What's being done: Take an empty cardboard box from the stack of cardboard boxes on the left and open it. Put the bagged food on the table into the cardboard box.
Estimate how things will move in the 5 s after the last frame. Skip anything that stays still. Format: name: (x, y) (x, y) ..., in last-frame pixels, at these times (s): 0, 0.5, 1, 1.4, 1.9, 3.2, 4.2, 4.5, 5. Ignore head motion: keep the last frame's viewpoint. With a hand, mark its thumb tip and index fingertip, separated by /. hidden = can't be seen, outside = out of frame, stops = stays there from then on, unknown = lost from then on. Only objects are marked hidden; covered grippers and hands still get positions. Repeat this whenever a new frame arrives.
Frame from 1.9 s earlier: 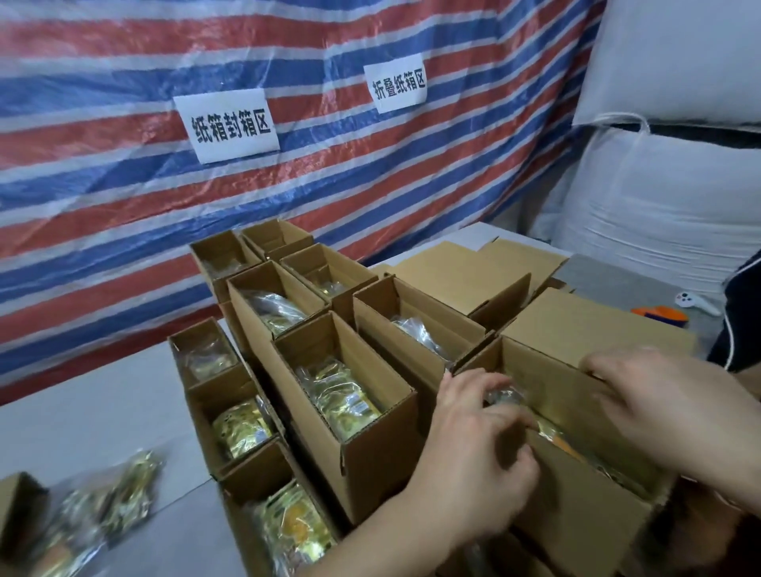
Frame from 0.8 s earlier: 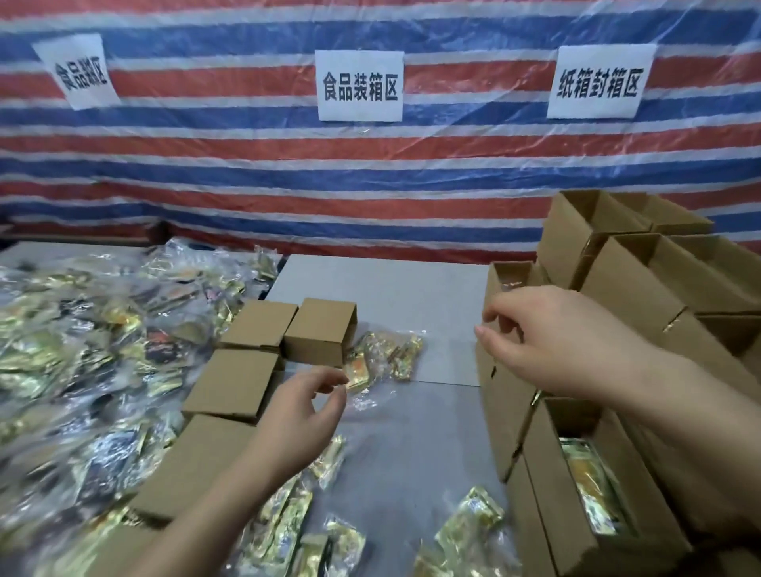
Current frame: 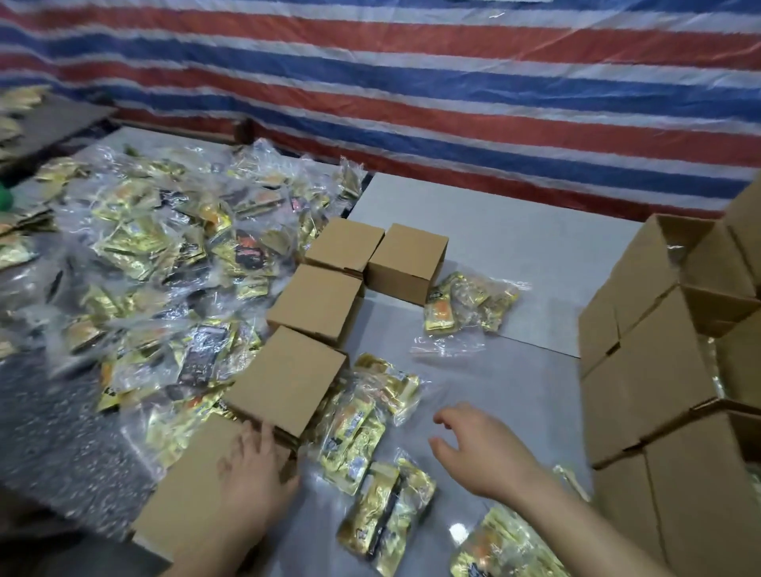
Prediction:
small brown cardboard box: (202, 494) (216, 511) (446, 424) (511, 421) (481, 429) (483, 425) (478, 440) stops
clear bag of gold snack packets: (388, 512) (388, 512) (388, 512) (388, 512) (388, 512) (381, 458) (492, 392) (457, 425) (456, 436)
left hand: (304, 461)/(261, 418) (217, 488)/(224, 454) (448, 356)/(449, 353) (471, 376)/(463, 365) (437, 389)/(435, 369) (409, 454)/(378, 425) (436, 393)/(445, 384) (441, 389)/(449, 373) (440, 391)/(449, 371)
right hand: (431, 429)/(430, 410) (359, 450)/(366, 440) (475, 369)/(476, 354) (558, 394)/(549, 393) (521, 410)/(520, 412) (503, 388)/(504, 381) (480, 405)/(466, 373) (457, 432)/(455, 423) (463, 432)/(460, 441)

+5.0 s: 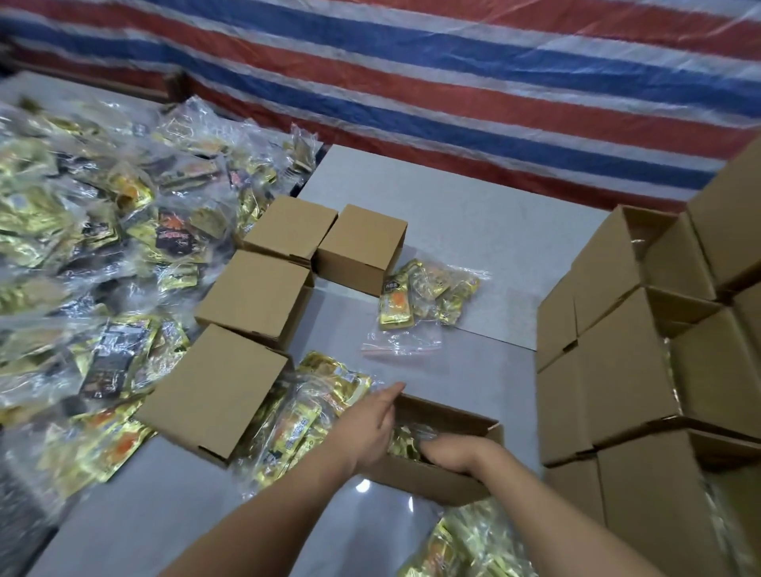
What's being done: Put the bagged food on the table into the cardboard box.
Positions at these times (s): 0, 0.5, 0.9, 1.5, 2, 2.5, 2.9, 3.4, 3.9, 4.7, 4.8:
small brown cardboard box: (430, 454) (439, 460) (444, 468) (473, 486) (473, 486) (473, 486) (473, 486) (435, 463) (430, 467) stops
clear bag of gold snack packets: (408, 444) (412, 446) (435, 455) (435, 455) (435, 455) (435, 455) (435, 455) (435, 455) hidden hidden hidden
clear bag of gold snack packets: (438, 554) (438, 554) (438, 554) (438, 554) (465, 505) (503, 438) (545, 362) (443, 388) (411, 450) (434, 458) (434, 458)
right hand: (415, 441)/(412, 449) (421, 422)/(423, 442) (435, 414)/(444, 442) unknown

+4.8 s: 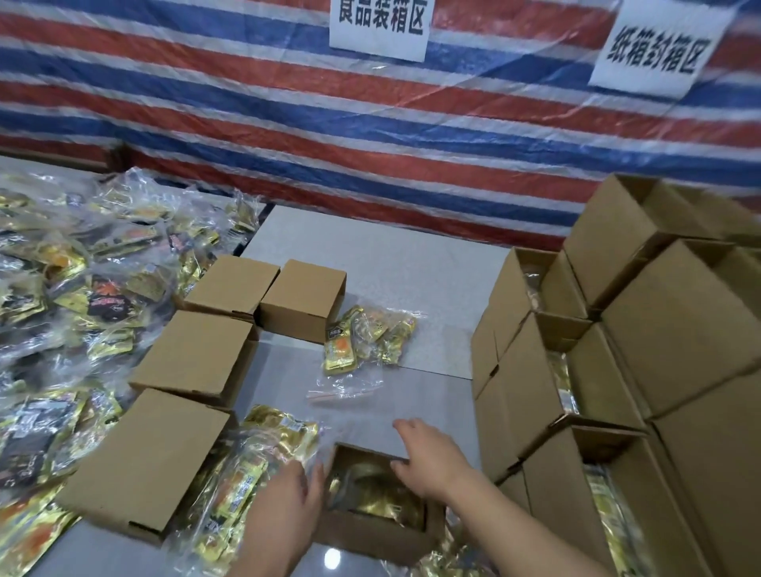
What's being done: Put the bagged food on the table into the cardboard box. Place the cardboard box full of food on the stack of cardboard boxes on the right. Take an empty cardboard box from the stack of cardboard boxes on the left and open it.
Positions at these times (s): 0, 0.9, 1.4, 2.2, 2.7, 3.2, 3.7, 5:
small brown cardboard box: (378, 506) (522, 279) (577, 246) (569, 251) (562, 254) (575, 244) stops
small brown cardboard box: (149, 464) (149, 464) (149, 464) (149, 464) (149, 464) (149, 464) (149, 464) (165, 436)
clear bag of gold snack packets: (375, 493) (531, 256) (583, 205) (577, 213) (570, 219) (573, 208) stops
left hand: (322, 459)/(311, 488) (522, 222)/(492, 255) (568, 207)/(554, 236) (557, 212)/(544, 238) (575, 192)/(538, 227) (548, 176)/(521, 202) (324, 231)/(325, 255) (118, 407)/(139, 391)
right hand: (392, 458)/(395, 423) (576, 248)/(573, 237) (628, 205)/(630, 193) (634, 208)/(631, 202) (613, 208)/(619, 196) (600, 162)/(612, 165) (436, 225)/(440, 214) (260, 383)/(270, 368)

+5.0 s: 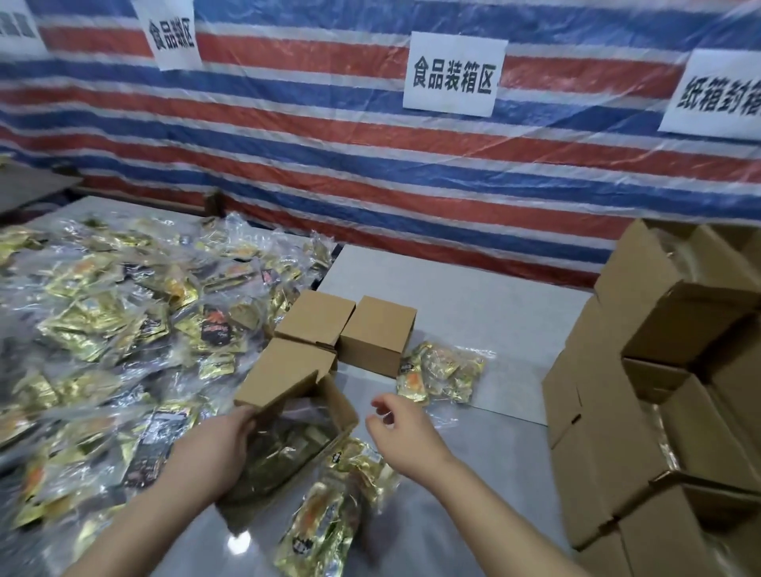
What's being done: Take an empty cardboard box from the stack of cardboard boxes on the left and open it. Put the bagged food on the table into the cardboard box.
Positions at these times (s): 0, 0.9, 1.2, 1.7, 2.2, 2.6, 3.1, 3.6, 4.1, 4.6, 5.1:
small brown cardboard box: (285, 450) (427, 575) (423, 576) outside outside (424, 573) (425, 567) (441, 565) (441, 565) outside outside
clear bag of gold snack packets: (319, 526) (319, 526) (319, 526) (319, 526) (319, 526) (331, 537) (321, 549) (375, 409) (540, 414) (457, 505) (407, 567)
clear bag of gold snack packets: (283, 450) (427, 575) (422, 564) outside (432, 572) (432, 572) (432, 572) (432, 572) (432, 572) (432, 572) hidden
left hand: (252, 420)/(264, 407) (415, 512)/(412, 520) (409, 509)/(410, 515) (391, 530)/(406, 524) (407, 519)/(414, 524) (337, 511)/(314, 484) (340, 547)/(296, 524) (380, 387)/(348, 359) (500, 369)/(518, 382) (388, 510)/(396, 504) (382, 505)/(392, 511)
right hand: (367, 410)/(371, 396) (488, 539)/(482, 544) (453, 540)/(447, 536) outside/(421, 576) (451, 548)/(456, 520) (467, 535)/(469, 528) (478, 533)/(479, 535) (426, 412)/(419, 394) (510, 388)/(489, 370) (452, 544)/(446, 488) outside/(405, 548)

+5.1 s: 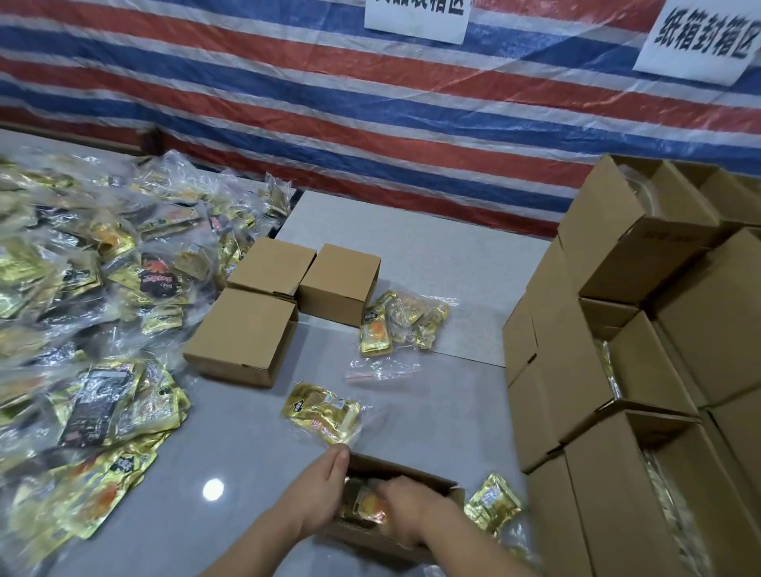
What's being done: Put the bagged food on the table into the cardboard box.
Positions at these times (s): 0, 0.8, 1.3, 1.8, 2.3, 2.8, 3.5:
small brown cardboard box: (390, 509) (393, 503) (390, 500) (391, 494) (528, 348) outside (746, 327)
clear bag of gold snack packets: (369, 502) (362, 492) (388, 501) (384, 498) (510, 333) (745, 272) (729, 299)
left hand: (344, 448)/(354, 452) (346, 445)/(358, 454) (346, 441)/(354, 442) (332, 439)/(316, 444) (480, 325)/(469, 303) (684, 256)/(675, 278) (699, 280)/(655, 282)
right hand: (378, 526)/(367, 485) (364, 473)/(374, 491) (401, 436)/(401, 454) (416, 467)/(412, 460) (546, 320)/(542, 305) outside outside

